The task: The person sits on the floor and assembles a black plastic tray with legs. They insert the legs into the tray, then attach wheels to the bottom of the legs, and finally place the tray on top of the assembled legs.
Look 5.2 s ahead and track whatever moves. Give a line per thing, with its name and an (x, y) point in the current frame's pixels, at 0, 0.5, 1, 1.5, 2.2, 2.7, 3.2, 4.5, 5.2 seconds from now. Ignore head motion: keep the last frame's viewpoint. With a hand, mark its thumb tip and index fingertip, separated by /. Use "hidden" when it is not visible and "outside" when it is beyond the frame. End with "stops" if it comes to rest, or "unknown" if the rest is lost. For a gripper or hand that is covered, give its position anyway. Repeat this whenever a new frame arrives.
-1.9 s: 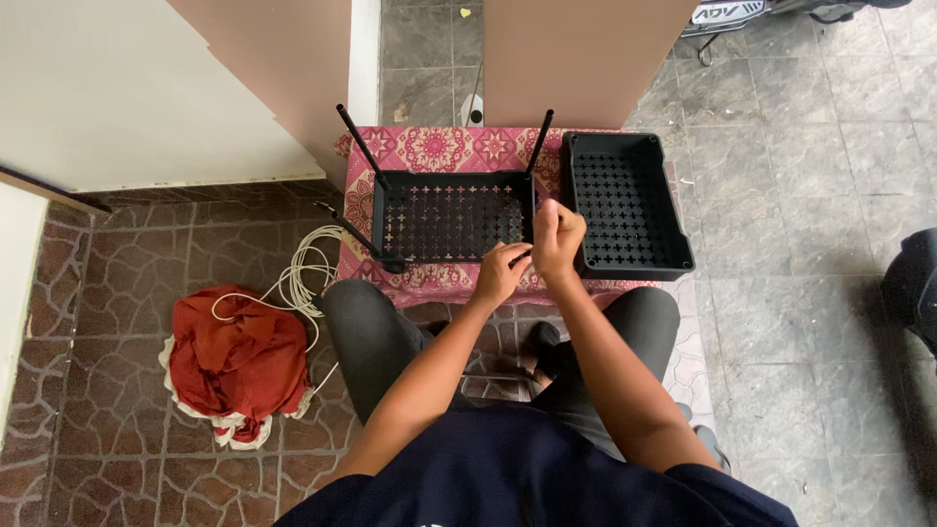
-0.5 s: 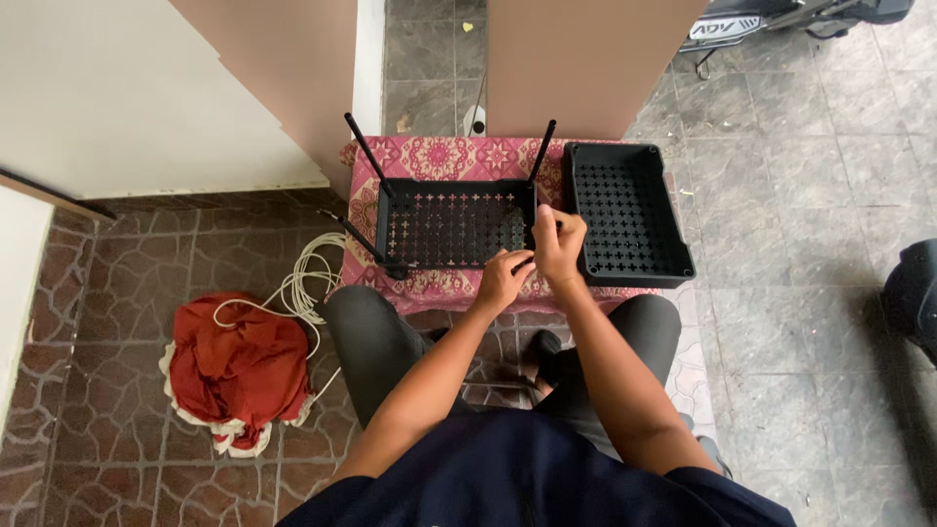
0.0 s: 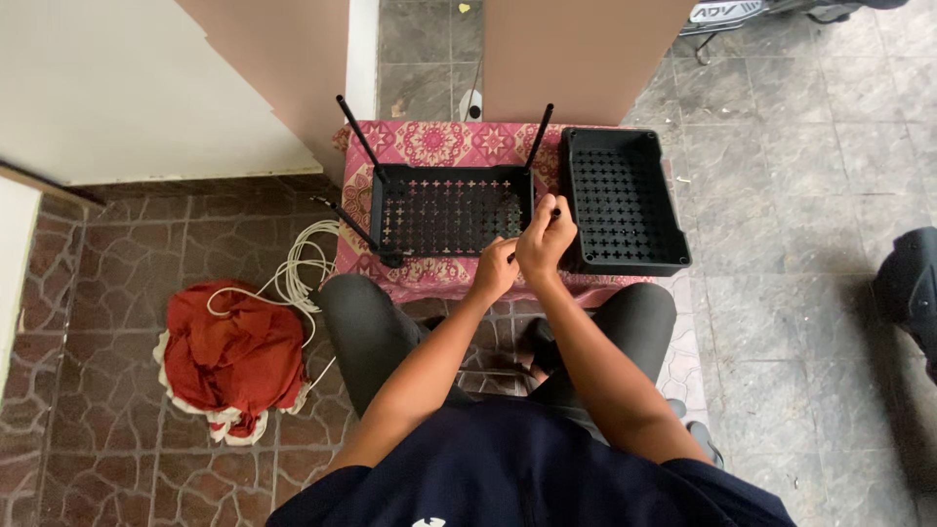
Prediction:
black leg rod: (537, 234) (535, 237) (532, 240) (535, 236) (535, 236) (536, 238) (538, 235) (566, 196) (568, 221)
left hand: (522, 255)/(527, 241) (532, 252)/(528, 239) (525, 256)/(527, 239) (525, 254)/(527, 239) (530, 252)/(526, 238) (531, 251)/(527, 237) (532, 250)/(527, 236) (529, 249)/(529, 237) (575, 214)/(559, 183)
right hand: (549, 196)/(542, 218) (536, 204)/(545, 231) (546, 198)/(541, 225) (547, 203)/(543, 219) (542, 210)/(559, 208) (549, 213)/(558, 204) (546, 210)/(555, 201) (557, 214)/(559, 194) (570, 270)/(578, 249)

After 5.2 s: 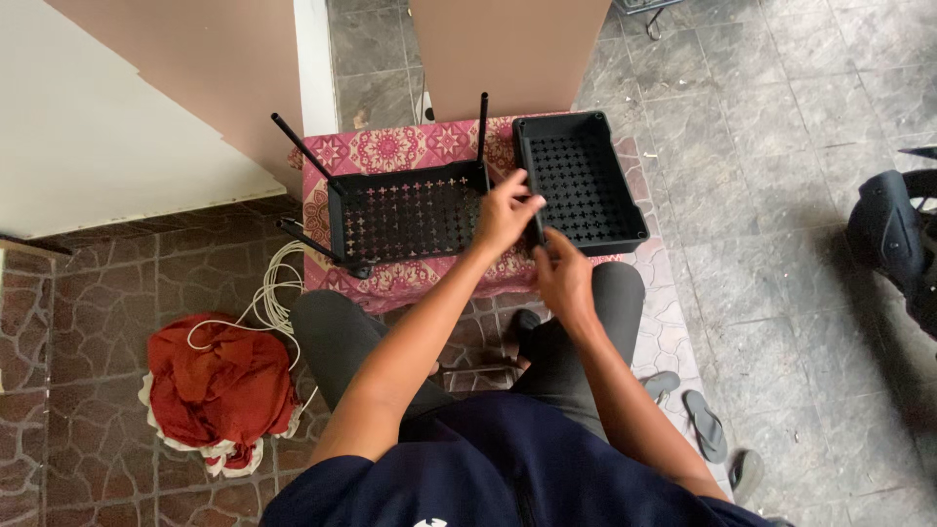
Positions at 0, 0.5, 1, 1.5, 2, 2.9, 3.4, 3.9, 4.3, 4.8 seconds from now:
black perforated tray with wheels: (410, 215) (410, 215) (410, 215) (416, 216) (415, 220) (418, 192) (445, 192) (446, 191) (446, 190) (443, 203)
black leg rod: (533, 208) (545, 197) (546, 186) (555, 178) stops
black leg rod: (482, 127) (482, 127) (482, 127) (482, 127) (491, 136) (505, 166) (493, 239) (503, 229) stops
black leg rod: (307, 152) (307, 152) (307, 152) (307, 152) (307, 152) (364, 68) (482, 71) (477, 70) (479, 78) (479, 78)
black leg rod: (316, 246) (316, 246) (316, 246) (316, 246) (316, 246) (309, 143) (387, 76) (385, 79) stops
left hand: (539, 200)/(521, 172) (541, 233)/(545, 211) (538, 240)/(533, 209) (465, 260)/(465, 252) (474, 271)/(463, 257) (426, 242)/(414, 233) (406, 227)/(404, 216) (423, 252)/(404, 228) (423, 251)/(406, 219) (497, 264)/(499, 247)
right hand: (539, 255)/(546, 234) (552, 219)/(557, 208) (551, 222)/(551, 205) (519, 226)/(526, 204) (486, 150)/(493, 117) (488, 215)/(506, 185) (481, 255)/(496, 246) (489, 249)/(502, 241) (491, 250)/(506, 229) (493, 245)/(508, 240)

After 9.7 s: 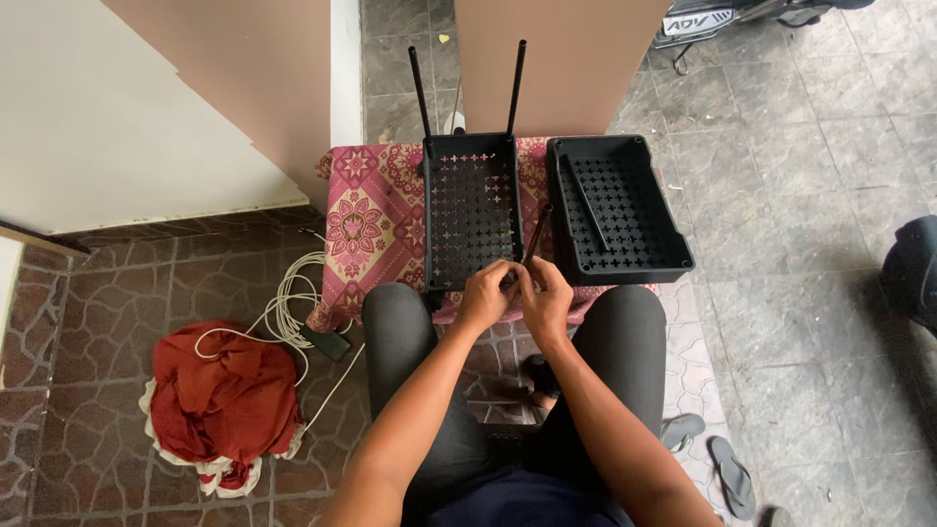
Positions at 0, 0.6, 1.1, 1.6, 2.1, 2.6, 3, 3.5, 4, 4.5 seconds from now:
black perforated tray with wheels: (473, 211) (471, 210) (473, 212) (470, 208) (462, 209) (453, 210) (460, 227) (440, 237) (453, 226) (446, 225)
black leg rod: (536, 239) (582, 169) (569, 213) hidden hidden hidden hidden hidden hidden hidden
black leg rod: (517, 88) (517, 88) (517, 88) (517, 88) (517, 88) (522, 100) (562, 159) (539, 242) (526, 261) (499, 285)
black leg rod: (419, 92) (419, 92) (419, 92) (419, 92) (419, 92) (427, 84) (481, 107) (524, 150) (552, 163) (548, 184)
left hand: (521, 281)/(521, 266) (523, 283)/(519, 277) (524, 286)/(520, 280) (500, 288)/(488, 271) (496, 271)/(488, 252) (493, 257)/(488, 237) (465, 292)/(471, 276) (403, 290)/(418, 275) (479, 264)/(421, 268) (458, 276)/(410, 258)
right hand: (521, 269)/(530, 258) (579, 250)/(589, 222) (588, 247)/(592, 221) (512, 276)/(519, 251) (501, 285)/(517, 266) (489, 297)/(486, 281) (513, 273)/(528, 249) (517, 271)/(533, 254) (513, 283)/(535, 265) (511, 273)/(535, 238)

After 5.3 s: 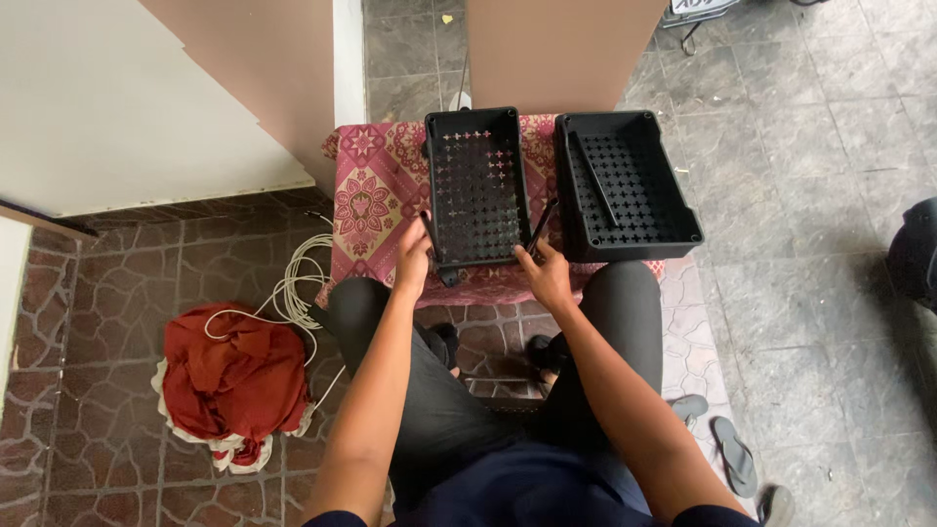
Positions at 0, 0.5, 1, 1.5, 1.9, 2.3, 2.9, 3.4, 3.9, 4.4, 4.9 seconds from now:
left hand: (433, 231)/(432, 207) (418, 246)/(409, 236) (514, 255)/(518, 240) (521, 257)/(520, 246) stops

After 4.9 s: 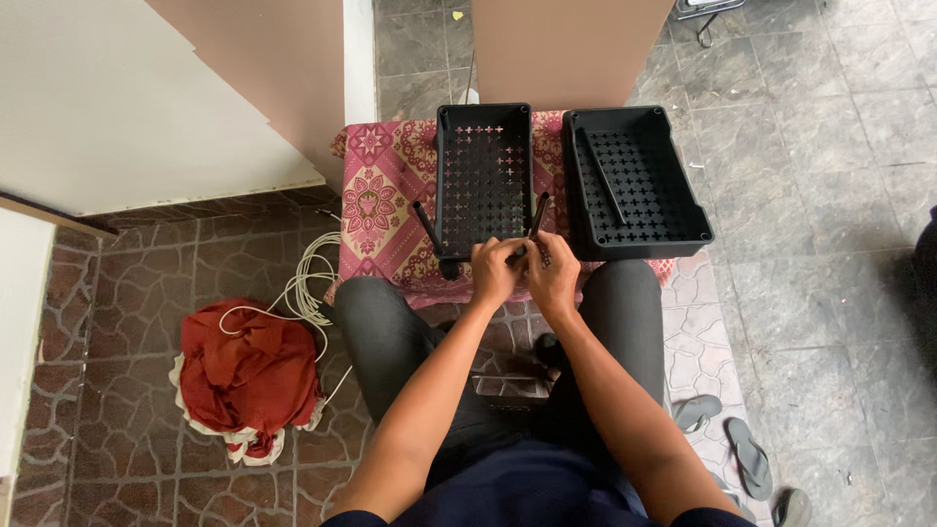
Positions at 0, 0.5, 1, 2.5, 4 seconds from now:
black leg rod: (536, 220) (537, 218) (540, 217) (582, 157) (590, 177)
left hand: (527, 255)/(527, 240) (529, 254)/(527, 241) (527, 253)/(524, 242) (535, 256)/(527, 236) (450, 252)/(433, 240)
right hand: (532, 243)/(537, 233) (530, 243)/(540, 237) (528, 243)/(540, 237) (591, 227)/(598, 203) (523, 261)/(530, 234)

